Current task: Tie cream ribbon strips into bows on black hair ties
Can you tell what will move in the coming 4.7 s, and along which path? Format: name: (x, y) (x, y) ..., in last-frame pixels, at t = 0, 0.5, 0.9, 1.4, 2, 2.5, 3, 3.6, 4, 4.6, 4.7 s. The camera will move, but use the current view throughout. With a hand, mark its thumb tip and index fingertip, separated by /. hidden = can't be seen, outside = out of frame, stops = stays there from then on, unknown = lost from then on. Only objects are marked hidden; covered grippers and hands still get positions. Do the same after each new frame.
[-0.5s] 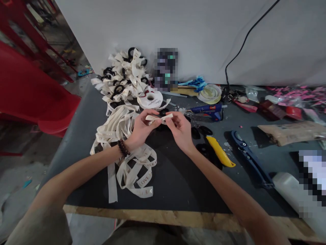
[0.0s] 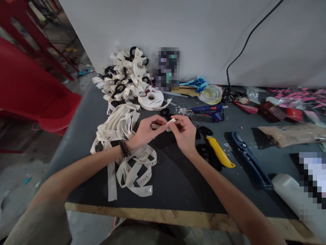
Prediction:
left hand: (171, 126)/(166, 126) (169, 121)/(165, 125) (169, 123)/(162, 125) (165, 126)/(162, 128) (171, 128)/(165, 120) (165, 123)/(163, 116) (166, 125)/(163, 113) (168, 125)/(166, 111) (162, 127)/(166, 114) (168, 127)/(163, 111) (164, 122)/(162, 111)
right hand: (167, 120)/(168, 119) (166, 122)/(167, 118) (167, 124)/(164, 119) (167, 126)/(161, 125) (166, 124)/(167, 130) (168, 123)/(164, 123) (167, 125)/(168, 128) (163, 123)/(163, 124) (164, 125)/(161, 125) (165, 125)/(165, 127) (165, 124)/(165, 127)

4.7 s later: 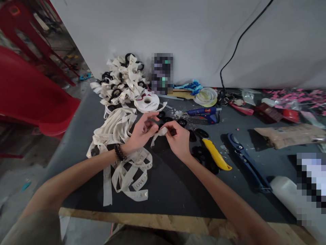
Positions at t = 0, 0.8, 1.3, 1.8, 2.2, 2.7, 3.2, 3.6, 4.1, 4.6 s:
cream ribbon strip bow: (161, 132) (162, 134) (158, 130) (157, 126) (157, 126) (159, 128) (161, 127) (163, 127) stops
left hand: (159, 125)/(157, 114) (164, 131)/(163, 121) (156, 126)/(158, 113) (153, 123)/(153, 113) (154, 124)/(147, 122) (156, 125)/(148, 125) (158, 124)/(160, 125) (164, 129)/(162, 126) (166, 130)/(156, 131) (165, 129)/(160, 123)

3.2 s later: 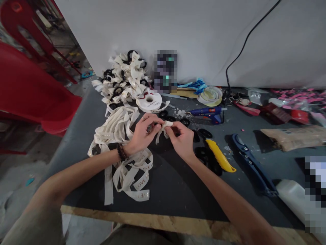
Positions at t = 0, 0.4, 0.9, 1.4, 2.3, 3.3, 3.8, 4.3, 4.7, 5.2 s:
cream ribbon strip bow: (164, 127) (166, 127) (165, 129) (167, 128) (165, 134) (163, 126) (163, 131) (164, 132) (160, 130) (164, 131)
left hand: (160, 124)/(163, 125) (167, 129)/(165, 126) (169, 130)/(158, 131) (168, 129)/(162, 123) (169, 133)/(163, 126) (164, 124)/(157, 122) (166, 126)/(164, 127) (164, 126)/(164, 127) (157, 120)/(160, 121) (164, 128)/(164, 129)
right hand: (163, 126)/(163, 128) (163, 126)/(163, 128) (164, 127)/(163, 130) (164, 124)/(163, 128) (166, 125)/(165, 131) (164, 128)/(166, 120) (164, 126)/(165, 127) (165, 126)/(162, 125) (165, 125)/(162, 127) (163, 125)/(165, 133)

